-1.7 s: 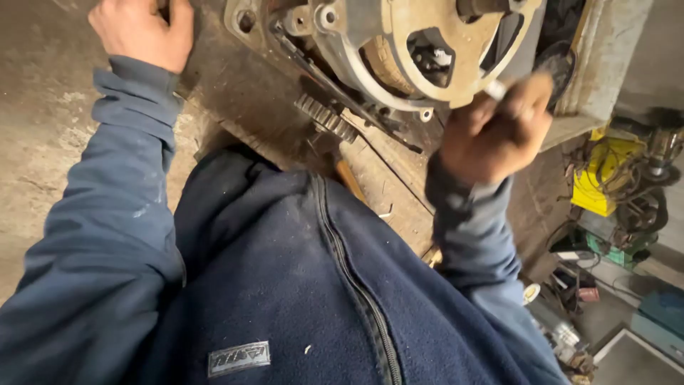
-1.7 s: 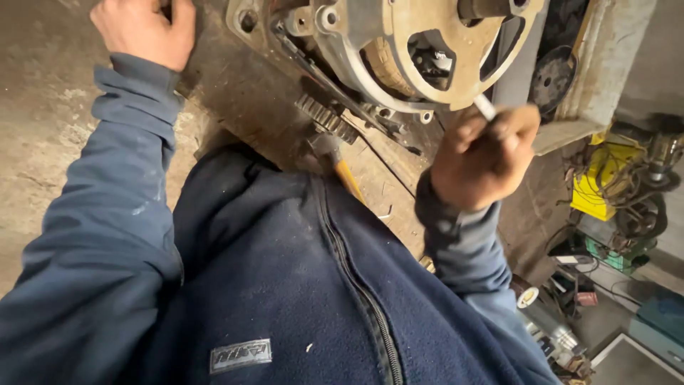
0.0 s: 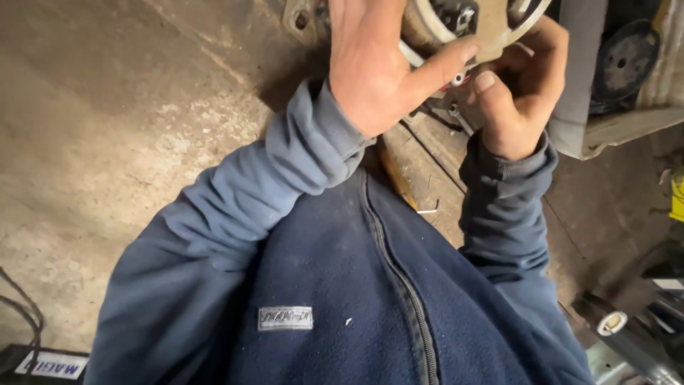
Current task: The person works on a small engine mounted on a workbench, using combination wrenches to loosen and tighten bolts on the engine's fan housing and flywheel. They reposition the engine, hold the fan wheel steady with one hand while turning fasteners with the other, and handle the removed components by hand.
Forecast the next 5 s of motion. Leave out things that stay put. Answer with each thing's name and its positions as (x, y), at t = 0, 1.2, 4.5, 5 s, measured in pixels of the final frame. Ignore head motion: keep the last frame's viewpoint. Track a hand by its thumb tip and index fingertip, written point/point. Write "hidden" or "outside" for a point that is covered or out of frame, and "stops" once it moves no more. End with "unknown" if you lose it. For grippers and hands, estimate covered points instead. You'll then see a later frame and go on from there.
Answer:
right hand: (489, 75)/(520, 25) (439, 72)/(464, 37) unknown

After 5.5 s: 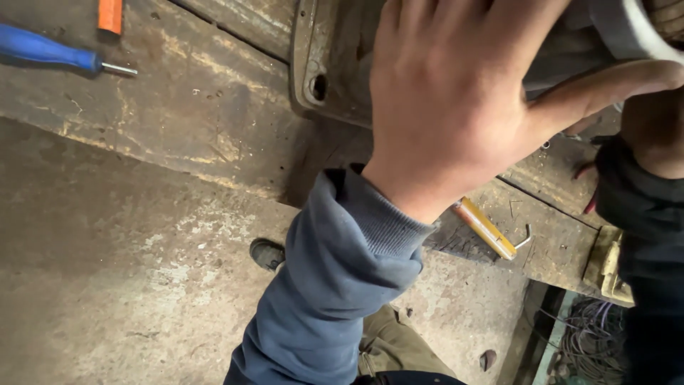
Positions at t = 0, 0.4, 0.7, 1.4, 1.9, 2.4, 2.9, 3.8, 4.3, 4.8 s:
silver combination wrench: hidden (668, 155) hidden hidden hidden hidden (521, 131) (680, 26) hidden hidden
left hand: (621, 101)/outside outside outside outside outside (662, 93)/outside (627, 122)/(641, 26) (582, 154)/(623, 36) (528, 182)/(651, 16) (510, 183)/(615, 31)
right hand: outside/(663, 52) outside outside outside outside outside (549, 134)/(562, 112) outside outside unknown

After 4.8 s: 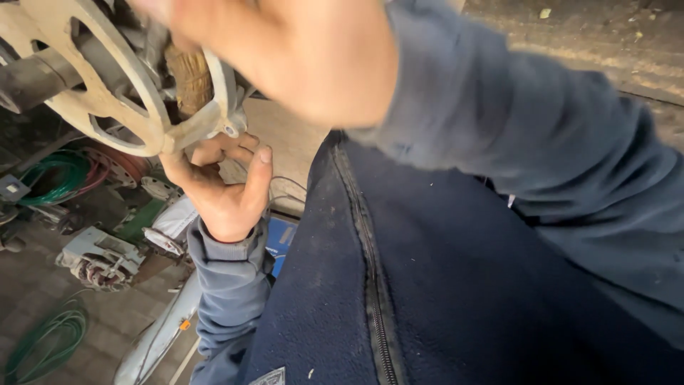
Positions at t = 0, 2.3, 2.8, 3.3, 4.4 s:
silver combination wrench: hidden (204, 114) (223, 92) (242, 70) (150, 25)
left hand: (263, 153)/(168, 135) (217, 166)/(132, 147) (223, 161)/(136, 145) stops

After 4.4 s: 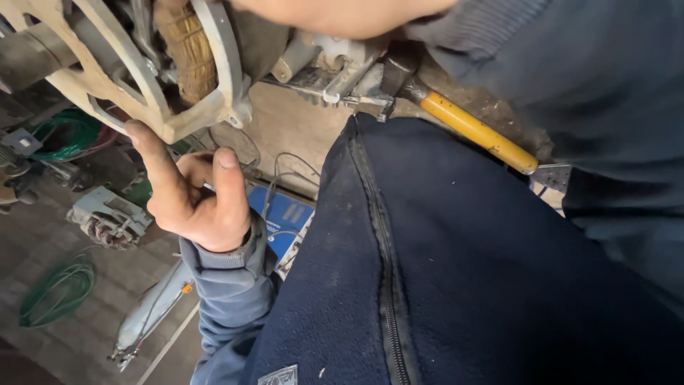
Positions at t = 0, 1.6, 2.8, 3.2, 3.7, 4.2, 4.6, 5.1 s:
silver combination wrench: (142, 24) (140, 26) hidden hidden (223, 132) hidden hidden hidden
left hand: (223, 150)/(134, 133) (222, 153)/(136, 137) (219, 158)/(126, 144) (221, 151)/(125, 133) (226, 153)/(136, 138) (266, 149)/(170, 131) (275, 136)/(220, 108) (274, 122)/(200, 77)
right hand: (277, 88)/(251, 65) (185, 12)/(187, 41) (245, 155)/(212, 121) (253, 97)/(201, 83) (268, 176)/(242, 140) (531, 33)/(581, 25) (312, 140)/(261, 82) (256, 135)/(146, 37)

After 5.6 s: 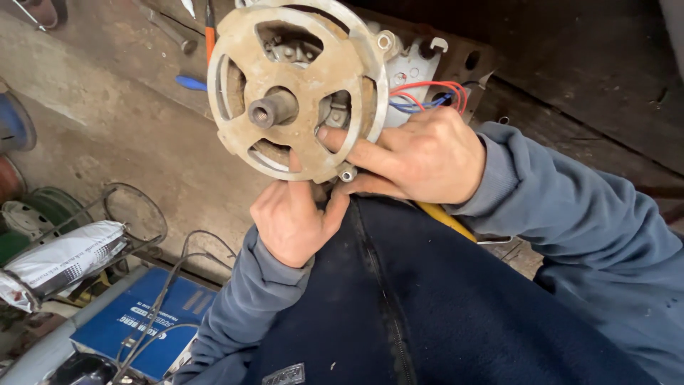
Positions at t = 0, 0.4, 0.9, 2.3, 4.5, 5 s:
left hand: (338, 187)/(297, 139) (338, 184)/(309, 143) (348, 182)/(303, 141) (350, 155)/(349, 147) unknown
right hand: (349, 197)/(323, 125) (349, 195)/(330, 115) (352, 192)/(325, 118) (369, 158)/(374, 166) (492, 152)/(482, 156) (516, 115)/(477, 132)

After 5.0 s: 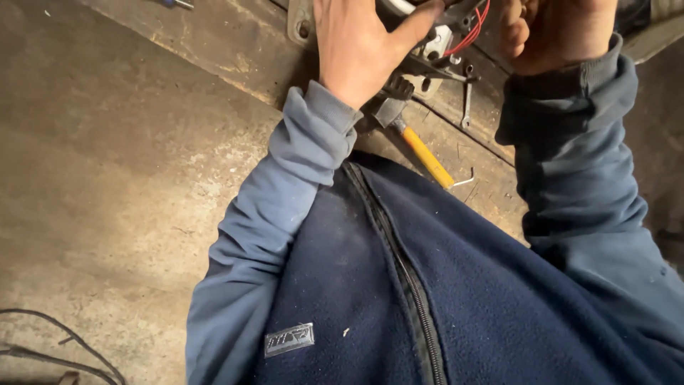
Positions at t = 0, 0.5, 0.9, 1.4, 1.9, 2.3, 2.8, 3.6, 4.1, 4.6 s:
right hand: outside/(539, 4) outside outside outside outside outside (457, 49)/outside (460, 39)/outside (481, 81)/(490, 71) (457, 92)/(465, 75)

